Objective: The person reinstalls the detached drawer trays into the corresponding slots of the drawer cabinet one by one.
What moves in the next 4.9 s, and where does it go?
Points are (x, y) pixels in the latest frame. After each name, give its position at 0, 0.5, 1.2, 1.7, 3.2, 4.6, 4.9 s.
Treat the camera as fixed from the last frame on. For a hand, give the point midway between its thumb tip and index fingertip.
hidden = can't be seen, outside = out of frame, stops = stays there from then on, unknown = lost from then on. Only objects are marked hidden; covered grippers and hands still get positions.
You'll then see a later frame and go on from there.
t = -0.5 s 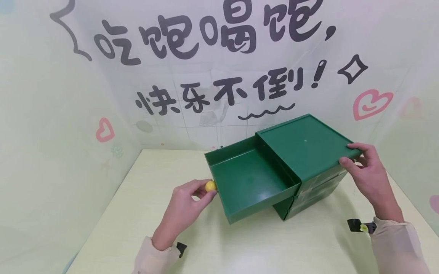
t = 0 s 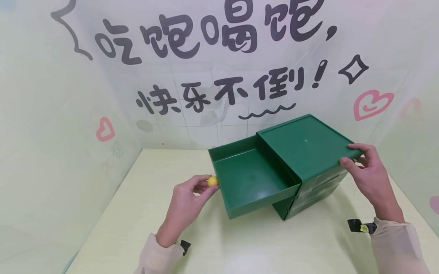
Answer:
green drawer tray with yellow knob: (255, 176) (257, 173) (261, 171) (263, 171) (268, 168) (272, 165) (274, 165)
left hand: (210, 184) (215, 183) (223, 181) (227, 180) (243, 174) (256, 170) (258, 169)

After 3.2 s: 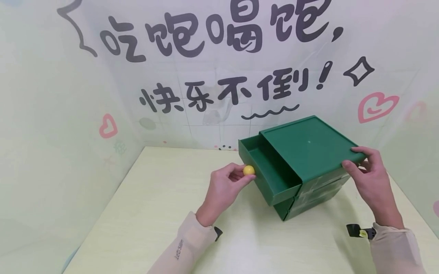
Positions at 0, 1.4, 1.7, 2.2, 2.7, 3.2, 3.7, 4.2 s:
green drawer tray with yellow knob: (270, 169) (275, 166) (277, 166) (278, 165) stops
left hand: (246, 174) (259, 170) (261, 170) (266, 167) (267, 166) (268, 166) (271, 164) (266, 160)
right hand: (342, 155) (342, 154) (341, 155) (341, 155) (341, 154) (341, 154) (344, 153) (349, 148)

